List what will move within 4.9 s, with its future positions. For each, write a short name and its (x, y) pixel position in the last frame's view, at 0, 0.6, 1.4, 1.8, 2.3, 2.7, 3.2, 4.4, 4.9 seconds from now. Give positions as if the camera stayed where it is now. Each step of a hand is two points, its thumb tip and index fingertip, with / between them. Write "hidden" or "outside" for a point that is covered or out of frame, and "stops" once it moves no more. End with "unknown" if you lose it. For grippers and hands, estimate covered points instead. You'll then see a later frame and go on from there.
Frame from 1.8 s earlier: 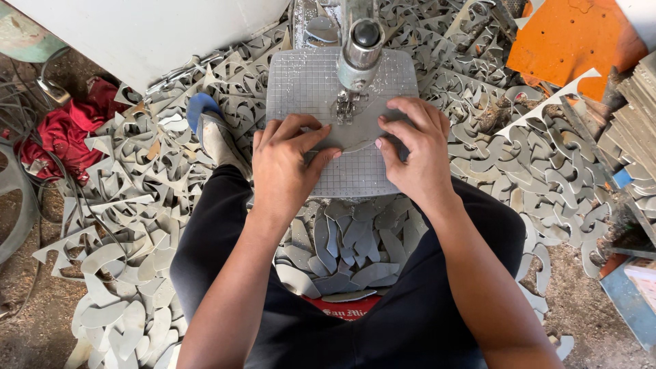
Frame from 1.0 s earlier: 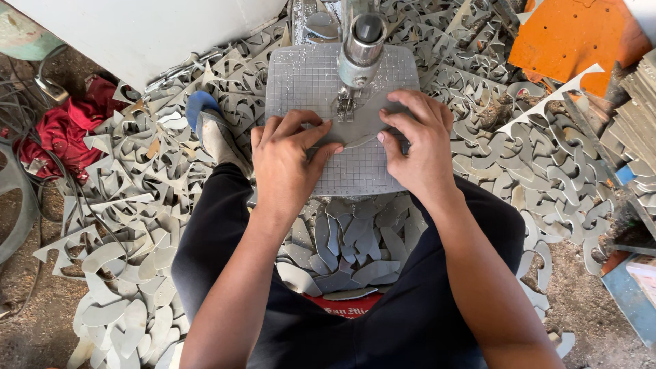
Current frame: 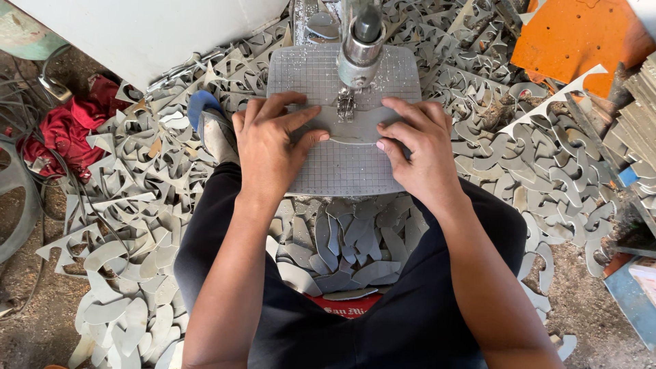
left hand: (327, 139)/(315, 110) (323, 130)/(312, 99) (366, 149)/(315, 85) (358, 159)/(320, 76) (356, 149)/(332, 74) (355, 149)/(328, 97) (350, 149)/(333, 92) (342, 138)/(345, 84) (338, 134)/(333, 91)
right hand: (380, 145)/(381, 134) (371, 148)/(377, 142) (375, 157)/(377, 136) (366, 160)/(385, 128) (354, 163)/(381, 138) (362, 167)/(384, 138) (359, 168)/(382, 146) (337, 161)/(365, 144) (334, 158)/(365, 142)

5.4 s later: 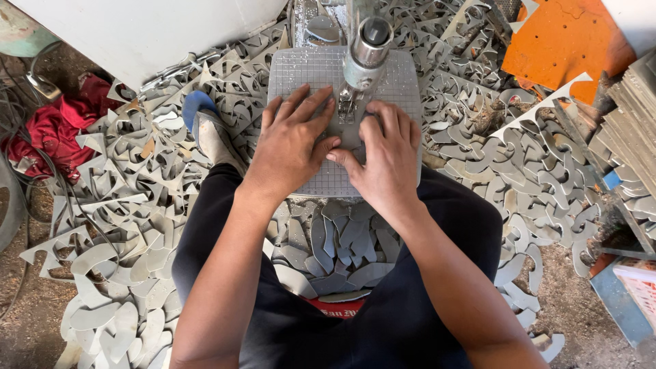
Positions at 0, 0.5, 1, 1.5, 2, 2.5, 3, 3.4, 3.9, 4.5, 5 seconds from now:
curved gray sheet piece: (350, 123) (348, 120) (349, 114) (350, 109) (350, 105) (352, 103) (352, 99) (352, 97) (354, 95) (355, 92) (357, 90)
left hand: (335, 143)/(331, 103) (343, 158)/(331, 101) (341, 155)/(332, 99) (340, 150)/(330, 99) (338, 146)/(328, 99) (338, 142)/(328, 98) (338, 137)/(327, 98) (337, 135)/(325, 97) (337, 131)/(325, 97) (336, 128)/(326, 96) (335, 123)/(328, 92)
right hand: (330, 157)/(362, 133) (349, 165)/(370, 108) (349, 161)/(370, 107) (347, 158)/(370, 105) (347, 156)/(371, 103) (347, 154)/(371, 102) (346, 153)/(371, 101) (346, 153)/(371, 101) stops

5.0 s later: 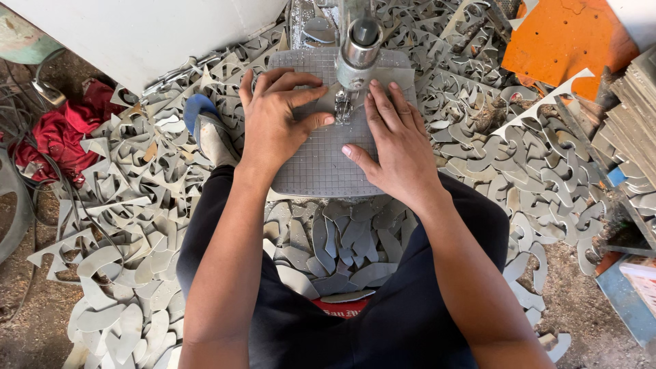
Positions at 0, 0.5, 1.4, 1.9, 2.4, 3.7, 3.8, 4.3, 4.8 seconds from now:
curved gray sheet piece: (355, 90) (358, 88) (302, 125) (434, 181) hidden hidden hidden hidden hidden
left hand: (332, 123)/(325, 93) (332, 119)/(336, 91) (334, 190)/(307, 169) (334, 241)/(327, 229) (336, 247)/(336, 238) (320, 158)/(318, 143) (320, 157)/(317, 143) (336, 171)/(329, 133) (337, 163)/(330, 125)
right hand: (346, 149)/(372, 98) (347, 147)/(373, 97) (408, 133)/(419, 103) (478, 201)/(461, 164) (380, 258)/(391, 253) (443, 129)/(442, 116) (417, 140)/(424, 118) (378, 183)/(387, 144) (376, 172)/(386, 136)

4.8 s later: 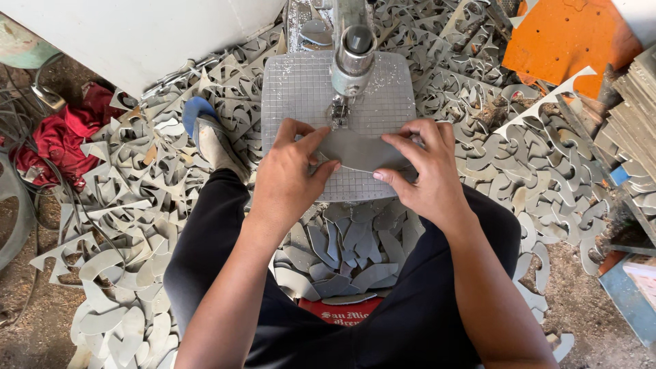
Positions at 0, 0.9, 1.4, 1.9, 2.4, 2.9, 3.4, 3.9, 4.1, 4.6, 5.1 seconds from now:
left hand: (335, 167)/(328, 128) (326, 160)/(327, 124) (317, 189)/(322, 141) (341, 170)/(322, 132) (340, 162)/(322, 127) (345, 157)/(321, 118) (346, 152)/(321, 112) (347, 150)/(322, 108) (345, 148)/(322, 103) (343, 145)/(324, 100) (337, 140)/(328, 96)
right hand: (375, 175)/(385, 139) (368, 175)/(384, 141) (361, 174)/(381, 144) (357, 173)/(379, 145) (351, 172)/(378, 145) (349, 170)/(376, 145) (346, 166)/(375, 144) (361, 173)/(386, 153) (359, 172)/(386, 154) (354, 171)/(382, 154) (347, 169)/(376, 158)

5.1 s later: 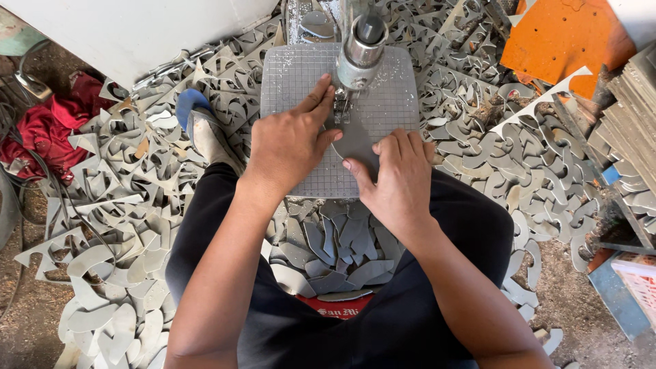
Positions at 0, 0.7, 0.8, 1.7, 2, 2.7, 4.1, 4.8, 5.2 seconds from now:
curved gray sheet piece: (355, 139) (353, 137) (353, 137) (353, 140) (350, 140) (348, 138) (341, 134) (340, 129) (339, 125)
left hand: (337, 136)/(329, 91) (343, 148)/(324, 106) (343, 148)/(325, 105) (340, 143)/(328, 98) (336, 142)/(330, 99) (337, 136)/(333, 87) (336, 182)/(319, 110) (324, 173)/(318, 111) (322, 173)/(317, 113)
right hand: (347, 165)/(376, 154) (347, 162)/(374, 153) (346, 162)/(374, 153) (355, 172)/(374, 161) (348, 172)/(366, 164) (340, 168)/(361, 163) (345, 187)/(348, 149) (357, 154)/(374, 108) (361, 148)/(373, 105)

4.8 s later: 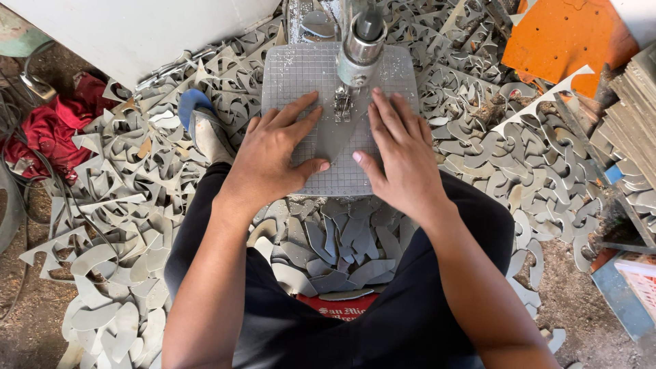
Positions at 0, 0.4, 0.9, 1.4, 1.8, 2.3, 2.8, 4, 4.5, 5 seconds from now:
curved gray sheet piece: (340, 128) (340, 124) (339, 122) (338, 118) (338, 113) (338, 110) (338, 105) (337, 99) (338, 87) (304, 84)
left hand: (325, 171)/(319, 110) (323, 172)/(317, 112) (321, 167)/(315, 110) (314, 157)/(306, 107) (309, 151)/(300, 104) (301, 139)/(294, 103) (294, 123)/(294, 109) (312, 114)/(301, 93) (315, 102)/(301, 80) (308, 121)/(283, 119)
right hand: (358, 153)/(375, 107) (362, 147)/(374, 104) (362, 145)/(375, 105) (364, 147)/(375, 107) (366, 149)/(374, 112) (369, 152)/(373, 118) (369, 157)/(371, 125) (369, 159)/(369, 126) (366, 146)/(373, 111) (433, 114)/(468, 75)

